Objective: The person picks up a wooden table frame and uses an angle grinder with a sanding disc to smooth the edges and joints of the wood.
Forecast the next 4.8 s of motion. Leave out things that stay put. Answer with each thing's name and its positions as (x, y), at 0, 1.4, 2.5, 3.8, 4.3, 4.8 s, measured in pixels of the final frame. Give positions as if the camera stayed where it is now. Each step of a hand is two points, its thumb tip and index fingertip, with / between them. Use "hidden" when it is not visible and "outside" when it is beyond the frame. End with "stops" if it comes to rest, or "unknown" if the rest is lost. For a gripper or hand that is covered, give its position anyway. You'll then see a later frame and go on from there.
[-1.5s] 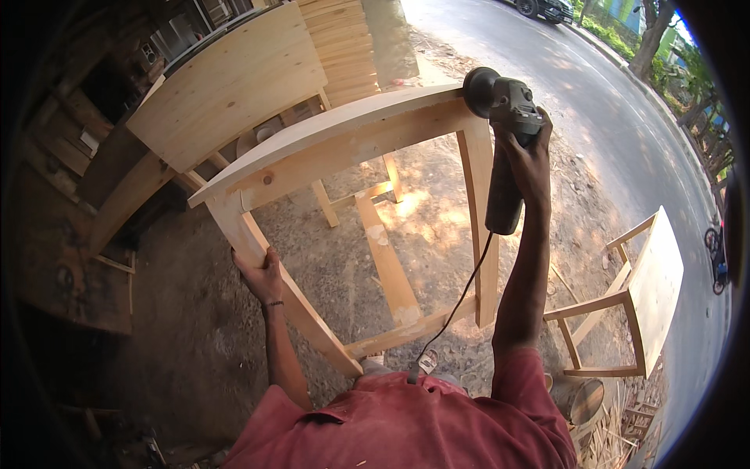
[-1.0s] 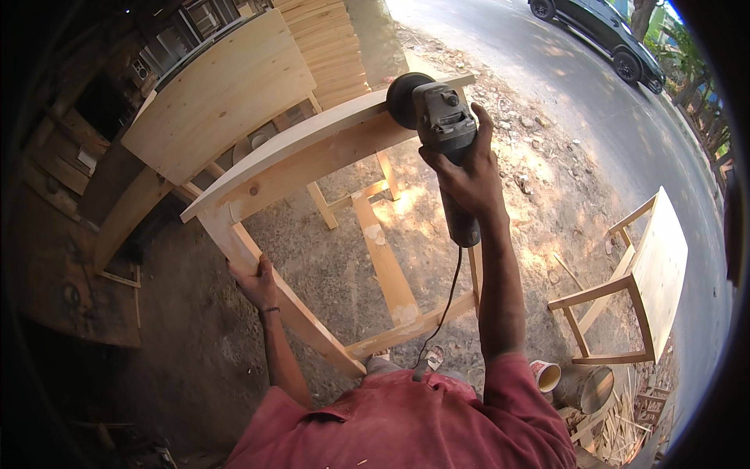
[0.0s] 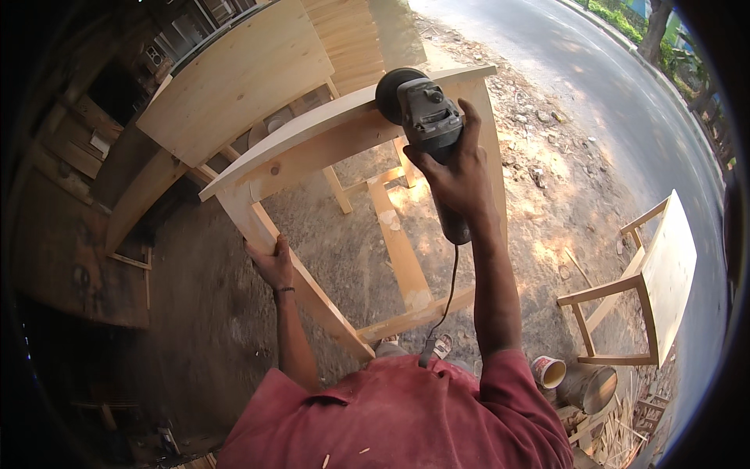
wooden table frame: (396, 240) (358, 255) (305, 276) (320, 270) (324, 263) (325, 263)
angle grinder with sanding disc: (436, 135) (429, 296) (400, 332) (424, 328) (486, 303) (490, 296)
left hand: (282, 235)/(248, 236) (275, 194)/(246, 193) (295, 228)/(249, 229) (300, 243)/(264, 239) stops
right hand: (412, 149)/(460, 101) (418, 298)/(442, 258) (386, 332)/(404, 302) (412, 328)/(432, 298) (470, 299)/(491, 275) (474, 293)/(500, 270)

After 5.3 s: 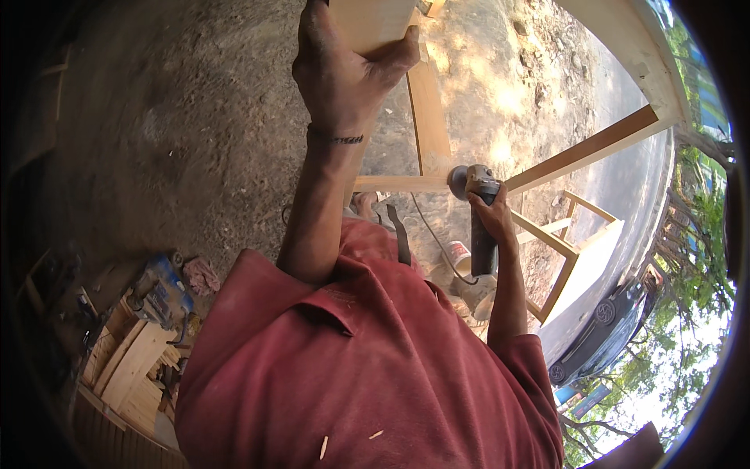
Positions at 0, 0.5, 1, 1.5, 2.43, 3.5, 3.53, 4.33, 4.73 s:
wooden table frame: (429, 117) (405, 130) (403, 132) (417, 126) (437, 132) (446, 126) (445, 126) (423, 106) (421, 90)
angle grinder with sanding disc: (483, 205) (408, 195) (389, 198) (427, 204) (461, 186) (471, 164) (470, 161) (468, 130) (468, 111)
left hand: (426, 31)/outside (425, 34)/outside (422, 38)/outside (419, 35)/outside (402, 35)/outside outside outside outside outside
right hand: (472, 195)/(498, 181) (392, 192)/(427, 163) (369, 195)/(409, 165) (412, 201)/(446, 175) (451, 188)/(465, 155) (461, 172)/(466, 136) (460, 168)/(466, 132) (456, 135)/(460, 106) (455, 113)/(459, 88)

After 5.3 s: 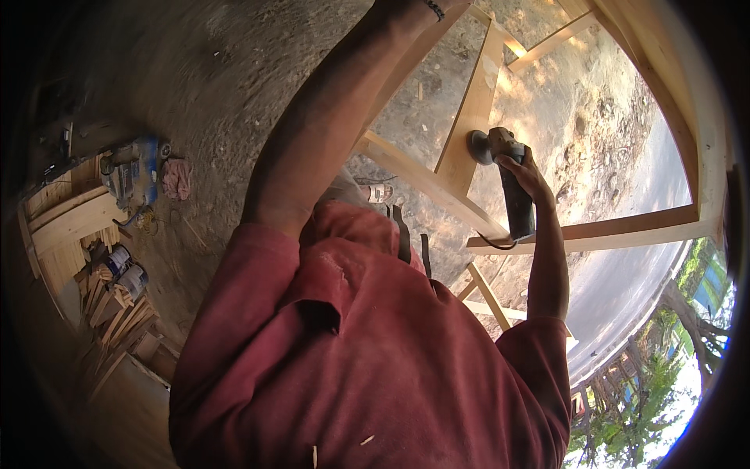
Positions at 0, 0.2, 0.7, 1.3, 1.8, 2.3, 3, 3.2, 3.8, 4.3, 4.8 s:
wooden table frame: (475, 106) (476, 113) (479, 112) (507, 116) (506, 110) (505, 116) (506, 124) (506, 130) (505, 133) (523, 120) (513, 105)
angle grinder with sanding disc: (510, 166) (509, 186) (487, 221) (430, 166) (407, 151) (411, 151) (490, 232) (503, 245) (515, 255) (474, 242) (428, 162)
right hand: (500, 159)/(515, 145) (498, 180)/(513, 162) (475, 225)/(500, 193) (409, 167)/(474, 158) (387, 153)/(452, 142) (391, 154)/(457, 142) (485, 223)/(528, 227) (500, 236)/(538, 240) (512, 249)/(542, 251) (461, 233)/(503, 238) (400, 155)/(467, 165)

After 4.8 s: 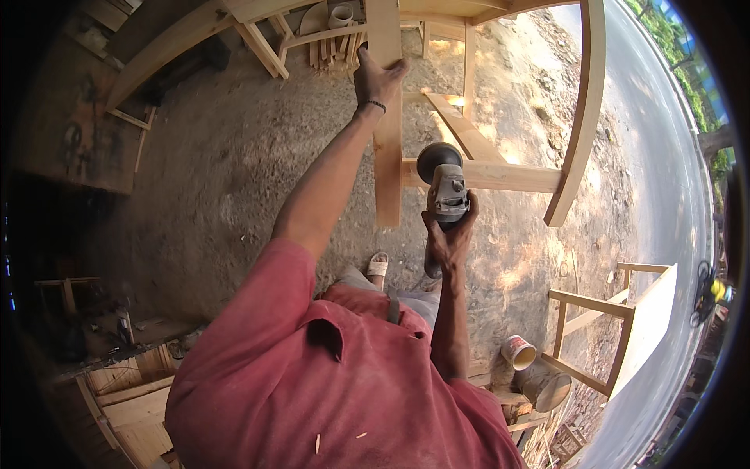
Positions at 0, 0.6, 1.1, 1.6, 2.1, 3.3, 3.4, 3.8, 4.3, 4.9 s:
angle grinder with sanding disc: (446, 208) (437, 211) (427, 204) (427, 204) (425, 220) (427, 201) (425, 204) (424, 220) (463, 221) (466, 209)
right hand: (427, 215)/(471, 192) (420, 219)/(461, 199) (409, 215)/(450, 194) (406, 213)/(449, 193) (407, 230)/(448, 213) (409, 213)/(449, 191) (408, 214)/(448, 192) (405, 230)/(444, 211) (444, 228)/(483, 213) (446, 220)/(491, 201)

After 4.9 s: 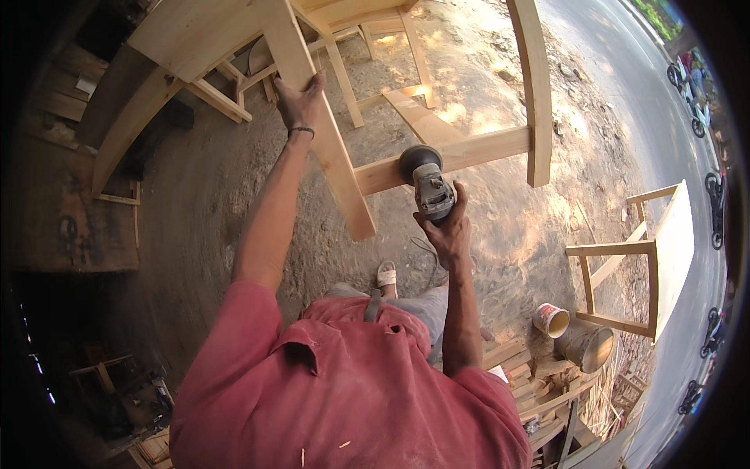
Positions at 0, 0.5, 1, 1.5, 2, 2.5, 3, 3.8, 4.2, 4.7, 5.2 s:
angle grinder with sanding disc: (435, 199) (493, 182) (528, 173) (527, 178) (501, 197) (470, 199) (500, 185) (505, 197) (537, 209) (543, 152) (545, 113)
left hand: (325, 73)/(291, 79) (318, 74)/(285, 79) (314, 72)/(284, 79) (317, 72)/(287, 79) (315, 73)/(285, 79) (318, 73)/(284, 77) (320, 72)/(288, 77) (325, 70)/(291, 76) (322, 74)/(289, 79) (319, 80)/(285, 79) (315, 87)/(285, 82)
right hand: (418, 217)/(459, 183) (478, 193)/(515, 168) (514, 175)/(543, 159) (513, 179)/(542, 167) (484, 200)/(518, 187) (453, 212)/(490, 189) (482, 189)/(516, 172) (490, 201)/(526, 185) (546, 195)/(564, 202) (550, 137)/(572, 149) (543, 96)/(574, 113)

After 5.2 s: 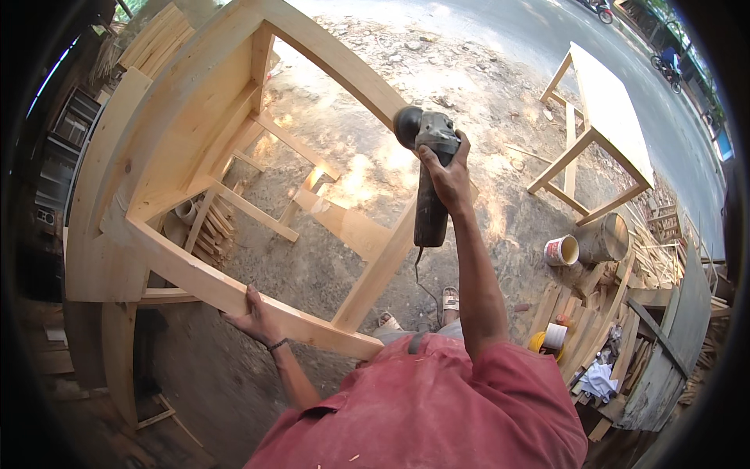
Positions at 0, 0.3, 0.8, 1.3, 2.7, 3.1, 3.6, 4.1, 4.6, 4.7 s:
angle grinder with sanding disc: (435, 158) (462, 201) (480, 222) (486, 226) (466, 195) (478, 210) (485, 224) (482, 219) (460, 196) (468, 204)
right hand: (423, 148)/(458, 130) (455, 192)/(483, 181) (478, 211)/(499, 205) (485, 214)/(504, 211) (466, 188)/(489, 181) (478, 198)/(497, 194) (485, 210)/(502, 209) (481, 204)/(501, 203) (451, 183)/(482, 176) (462, 193)/(489, 188)

